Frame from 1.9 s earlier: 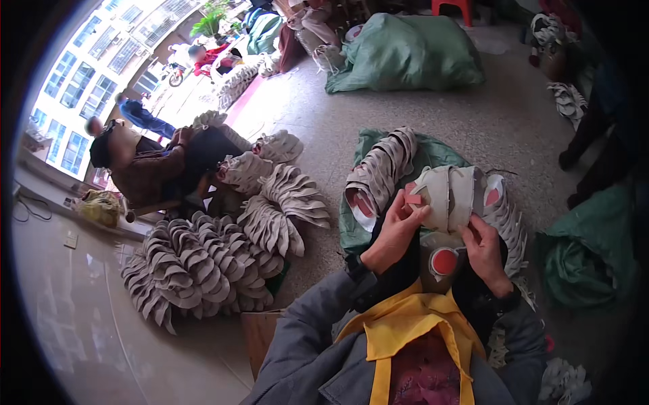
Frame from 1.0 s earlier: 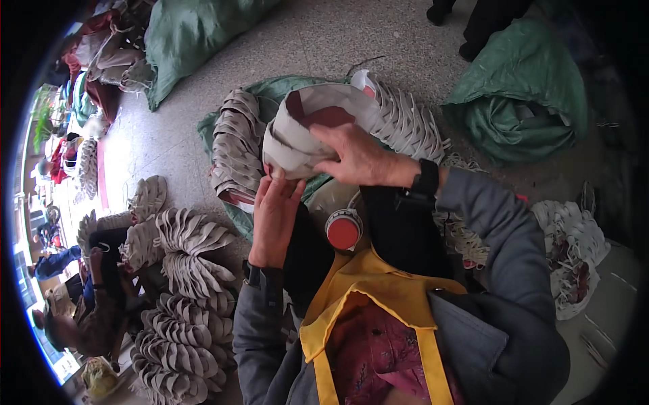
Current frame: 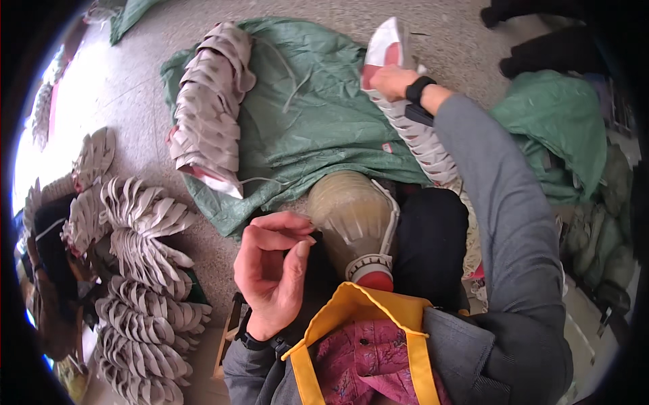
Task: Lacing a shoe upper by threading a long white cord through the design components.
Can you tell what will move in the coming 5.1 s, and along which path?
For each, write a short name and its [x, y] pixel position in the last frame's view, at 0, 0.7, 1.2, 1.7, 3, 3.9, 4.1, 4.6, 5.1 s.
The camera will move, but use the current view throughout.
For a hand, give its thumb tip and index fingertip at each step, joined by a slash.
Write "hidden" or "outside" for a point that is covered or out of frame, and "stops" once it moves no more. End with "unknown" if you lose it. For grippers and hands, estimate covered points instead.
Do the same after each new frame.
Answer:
small stack of white and pink shoe uppers: [387, 59] [375, 58] [369, 52] [346, 50] stops
long stack of white and pink shoe uppers: [206, 130] [206, 130] [203, 132] [201, 125] [212, 128] [211, 140] [211, 158] [224, 181] [229, 183]
single white and pink shoe upper: hidden hidden hidden hidden [212, 83] [213, 96] [219, 107] [231, 132] [231, 136]
left hand: [306, 245]/[297, 243] [220, 180]/[219, 187] [215, 137]/[198, 150] [222, 119]/[196, 144] [234, 134]/[203, 139] [235, 157]/[207, 157] [237, 179]/[209, 175] [250, 203]/[225, 199] [236, 180]/[213, 168]
right hand: [392, 92]/[386, 90] [375, 90]/[371, 73] [369, 89]/[362, 77] [344, 106]/[334, 93] [240, 121]/[246, 97] [235, 125]/[248, 95] [233, 133]/[247, 102] [240, 150]/[254, 125] [247, 151]/[251, 127]

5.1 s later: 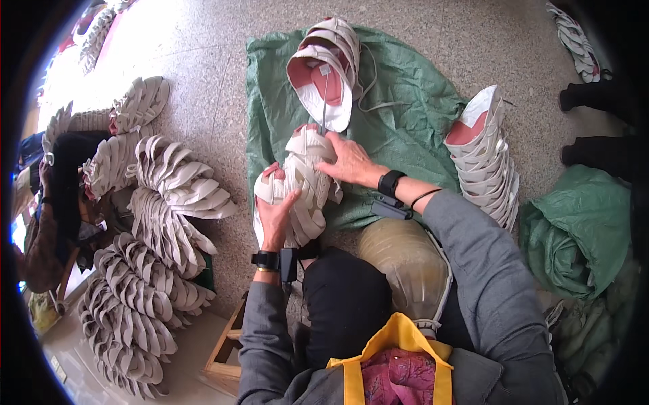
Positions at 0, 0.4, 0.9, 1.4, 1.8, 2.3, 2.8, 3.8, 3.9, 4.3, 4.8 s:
long stack of white and pink shoe uppers: [294, 194] [295, 191] [276, 213] [247, 248] [264, 246] [283, 223] [288, 207] [266, 240] [254, 248] [242, 259] [230, 229]
single white and pink shoe upper: [311, 145] [308, 152] [307, 156] [321, 138] [301, 104] [304, 119] stops
white bundling cord: [324, 113] [324, 113] [324, 113] [324, 113] [324, 113] [311, 183] [371, 86] [291, 147] [284, 130] [280, 113] [290, 196]
left hand: [300, 192]/[276, 169] [298, 194]/[276, 170] [264, 225]/[249, 207] [231, 263]/[224, 245] [254, 266]/[240, 247] [279, 232]/[263, 220] [274, 205]/[261, 195] [256, 248]/[243, 232] [249, 253]/[233, 235] [235, 264]/[220, 252] [222, 247]/[205, 230]
right hand: [319, 164]/[329, 140] [317, 174]/[319, 143] [313, 164]/[318, 134] [327, 139]/[337, 113] [328, 111]/[330, 86] [311, 183]/[316, 181] [413, 49]/[410, 56] [325, 30]/[315, 44] [333, 25]/[326, 41] [288, 107]/[294, 109] [348, 181]/[333, 160]

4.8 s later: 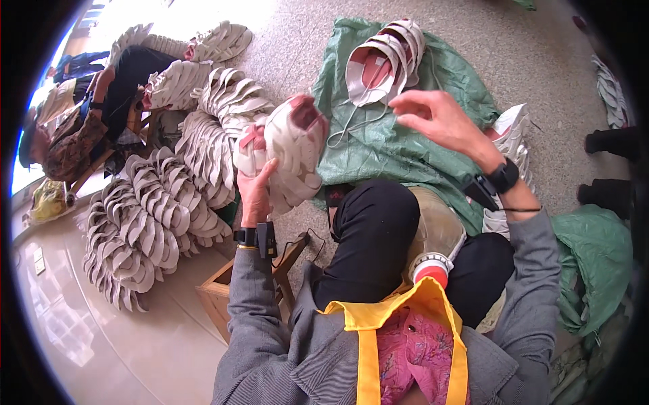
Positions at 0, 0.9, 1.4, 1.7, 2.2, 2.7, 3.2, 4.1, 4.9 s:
long stack of white and pink shoe uppers: [285, 150] [430, 220] [416, 240] [420, 264] [433, 272] [455, 256] [518, 291] [450, 269] [447, 279]
left hand: [275, 161]/[260, 147] [421, 268]/[415, 247] [399, 285]/[399, 260] [378, 314]/[384, 258] [399, 285]/[390, 247] [420, 267]/[442, 212] [476, 237]/[492, 227] [407, 274]/[422, 269] [418, 289]/[419, 275]
right hand: [402, 120]/[393, 104] [522, 282]/[528, 227] [484, 300]/[486, 241] [489, 308]/[495, 243] [489, 342]/[518, 276] [498, 327]/[527, 270] [518, 366]/[557, 320] [433, 341]/[446, 332] [398, 309]/[410, 301]

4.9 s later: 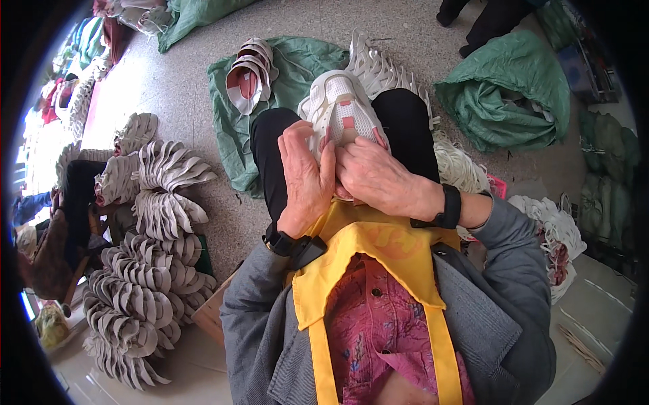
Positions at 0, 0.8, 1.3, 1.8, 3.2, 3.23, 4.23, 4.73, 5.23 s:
long stack of white and pink shoe uppers: [340, 122] [342, 132] [341, 133] [338, 139] [343, 139] [347, 139] [355, 139] [355, 139] [344, 136]
flat white shoelace: hidden hidden hidden [448, 163] [456, 122] [450, 119] [409, 104] [351, 123] [375, 131]
left hand: [328, 144]/[312, 129] [331, 149]/[324, 127] [318, 148]/[312, 128] [313, 152]/[303, 132] [320, 139]/[311, 128] [324, 135]/[317, 121] [327, 104]/[326, 124] [345, 124]/[331, 122] [322, 143]/[318, 138]
right hand: [338, 182]/[342, 170] [368, 170]/[370, 119] [353, 173]/[365, 121] [444, 155]/[446, 155] [462, 105]/[453, 106] [454, 106]/[445, 107] [473, 101]/[477, 100] [363, 129]/[356, 117] [365, 161]/[360, 150]

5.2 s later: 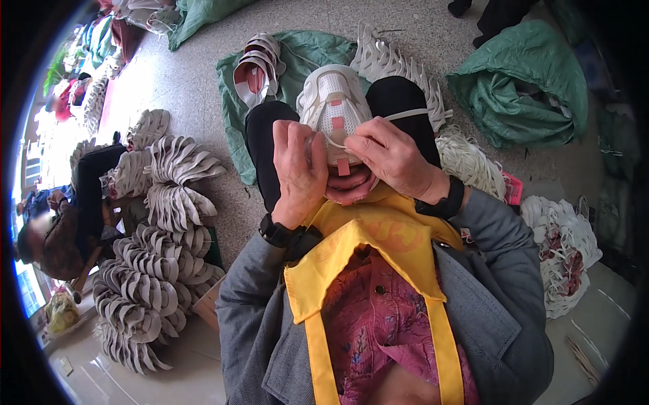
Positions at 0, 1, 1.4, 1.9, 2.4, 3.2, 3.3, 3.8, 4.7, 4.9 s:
flat white shoelace: [370, 124] [368, 108] [373, 110] [371, 109] [366, 107] [349, 107] [349, 107] [358, 98] stops
left hand: [315, 137]/[311, 133] [334, 115]/[317, 113] [335, 111]/[319, 110] [333, 111]/[318, 112] [332, 112]/[318, 112] stops
right hand: [360, 156]/[353, 145] [375, 114]/[377, 116] [364, 107]/[369, 108] [356, 106]/[359, 104] [356, 102]/[358, 102] [356, 99]/[360, 98] [356, 99]/[361, 98] [353, 99]/[355, 94] [352, 101]/[355, 96] [354, 102]/[357, 99]

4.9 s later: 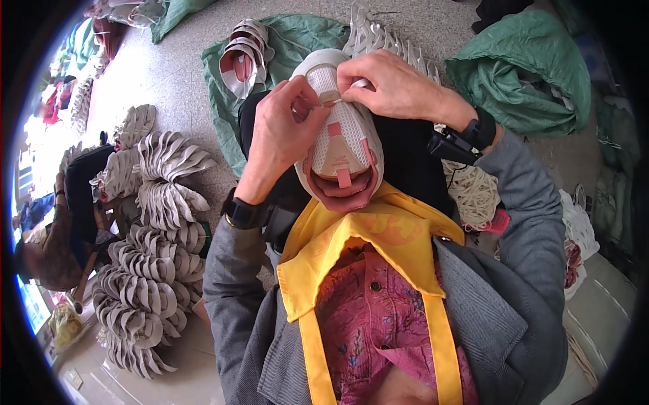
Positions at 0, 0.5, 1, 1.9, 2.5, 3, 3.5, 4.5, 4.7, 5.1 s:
flat white shoelace: [353, 89] [338, 96] [343, 90] [346, 91] [342, 97] [344, 94] [341, 95] [335, 99] stops
left hand: [326, 108]/[311, 104] [327, 105]/[311, 102] [324, 108]/[312, 102] [328, 102]/[310, 102] [326, 101]/[312, 97] [325, 100]/[314, 98] [324, 100]/[316, 96] [320, 108]/[310, 104] [319, 108]/[308, 106] [312, 107]/[304, 106]
right hand: [350, 92]/[353, 88] [343, 91]/[347, 85] [341, 89]/[341, 84] [346, 93]/[351, 86] [347, 94]/[349, 88] [350, 92]/[354, 88] [348, 93]/[352, 87] [343, 93]/[347, 85] [345, 91]/[346, 88] [339, 99]/[342, 92]

